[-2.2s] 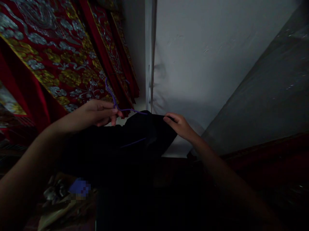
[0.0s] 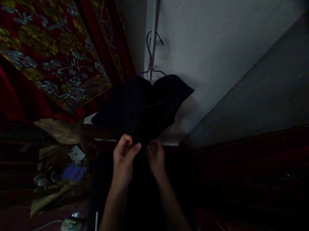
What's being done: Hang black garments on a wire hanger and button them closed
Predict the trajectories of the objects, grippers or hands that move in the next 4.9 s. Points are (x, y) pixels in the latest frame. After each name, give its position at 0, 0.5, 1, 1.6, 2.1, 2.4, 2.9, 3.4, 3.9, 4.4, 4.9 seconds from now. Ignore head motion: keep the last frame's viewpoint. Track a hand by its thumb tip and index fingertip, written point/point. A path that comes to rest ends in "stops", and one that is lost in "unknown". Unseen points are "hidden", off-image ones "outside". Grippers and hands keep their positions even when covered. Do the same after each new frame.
black short-sleeved garment: (140, 128) (144, 128) (146, 127) (146, 125) (147, 127) (147, 127) (142, 126) (145, 128) (145, 129) (143, 126) (144, 137)
left hand: (139, 143)/(133, 146) (142, 149)/(141, 147) (144, 148)/(145, 150) (149, 138)/(152, 134) (151, 98)/(153, 99) (147, 96)/(148, 96) (141, 80)/(139, 83) (147, 88)/(146, 90) (147, 91)/(147, 93) (106, 70)/(109, 73) unknown
right hand: (146, 145)/(148, 146) (142, 149)/(145, 156) (146, 144)/(144, 147) (155, 93)/(153, 98) (153, 99)/(156, 106) (148, 95)/(153, 104) (148, 101)/(147, 107) (150, 90)/(151, 99) (149, 94)/(151, 101) (147, 116)/(147, 119) (143, 138)/(143, 143)

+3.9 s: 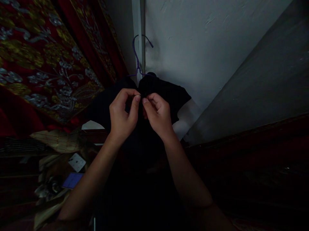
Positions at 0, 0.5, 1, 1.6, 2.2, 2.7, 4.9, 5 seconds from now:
black short-sleeved garment: (140, 135) (139, 131) (141, 141) (147, 175) (138, 155) (142, 151) (152, 133) (153, 133)
left hand: (139, 96)/(139, 97) (94, 79)/(98, 82) unknown
right hand: (141, 99)/(144, 105) (143, 119)/(144, 122) (141, 142)/(142, 146) unknown

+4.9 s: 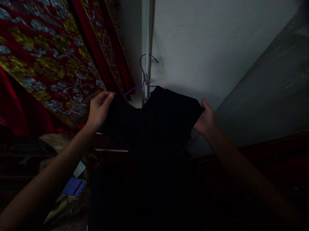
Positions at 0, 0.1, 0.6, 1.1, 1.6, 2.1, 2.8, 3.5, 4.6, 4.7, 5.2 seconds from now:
purple wire hanger: (145, 85) (145, 85) (145, 85) (101, 98) (125, 120) (167, 82) (153, 74) (151, 85) stops
black short-sleeved garment: (154, 141) (155, 142) (163, 138) (136, 154) (104, 174) (150, 142) (141, 136) (135, 145) (131, 148) stops
left hand: (114, 95)/(117, 96) (118, 96)/(119, 101) (119, 91)/(122, 99) (111, 88)/(115, 101) (151, 109)/(152, 114) unknown

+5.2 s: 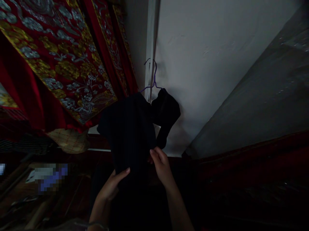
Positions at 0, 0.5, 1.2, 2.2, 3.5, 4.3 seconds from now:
black short-sleeved garment: (135, 144) (136, 145) (138, 144) (154, 144) (148, 141) (150, 133)
left hand: (131, 168)/(129, 163) (132, 168)/(131, 164) (127, 169)/(127, 166) (150, 157)/(150, 154) unknown
right hand: (150, 150)/(151, 157) (151, 143)/(152, 153) (147, 143)/(147, 154) (151, 157)/(152, 164) (156, 110)/(154, 116) (160, 109)/(159, 116)

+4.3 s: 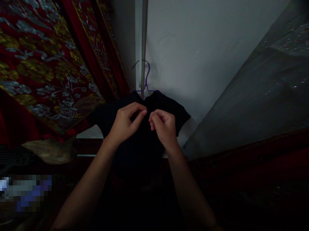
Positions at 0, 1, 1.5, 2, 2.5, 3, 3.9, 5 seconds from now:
purple wire hanger: (146, 90) (146, 90) (146, 90) (146, 90) (146, 90) (146, 90) (146, 90) (150, 96)
black short-sleeved garment: (140, 141) (140, 148) (139, 147) (137, 157) (138, 194) (142, 175) (145, 164) (140, 164)
left hand: (148, 112)/(148, 114) (151, 120)/(153, 118) (95, 94)/(97, 95) (114, 145)/(117, 144) (141, 163)/(145, 163) (132, 172)/(133, 171) (112, 142)/(112, 139) (122, 109)/(130, 107)
right hand: (151, 113)/(150, 121) (154, 122)/(154, 130) (146, 143)/(146, 149) (137, 167)/(137, 175) (152, 157)/(135, 156) (136, 145)/(142, 150) (165, 119)/(166, 123) (170, 123)/(166, 115)

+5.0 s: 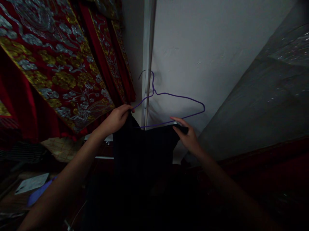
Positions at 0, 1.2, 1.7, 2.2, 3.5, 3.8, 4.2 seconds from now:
purple wire hanger: (155, 101) (152, 101) (152, 101) (153, 101) (146, 95) (147, 96) (158, 85)
black short-sleeved garment: (145, 164) (142, 167) (153, 170) (149, 171) (150, 149) (148, 145) (154, 142)
left hand: (130, 113)/(137, 111) (120, 114)/(130, 109) (118, 114)/(129, 108) (121, 115)/(131, 108) (125, 96)/(122, 94) (119, 101)/(118, 102) (133, 95)/(133, 83)
right hand: (173, 126)/(170, 119) (172, 167)/(167, 163) (182, 156)/(173, 154) (173, 167)/(167, 161) unknown

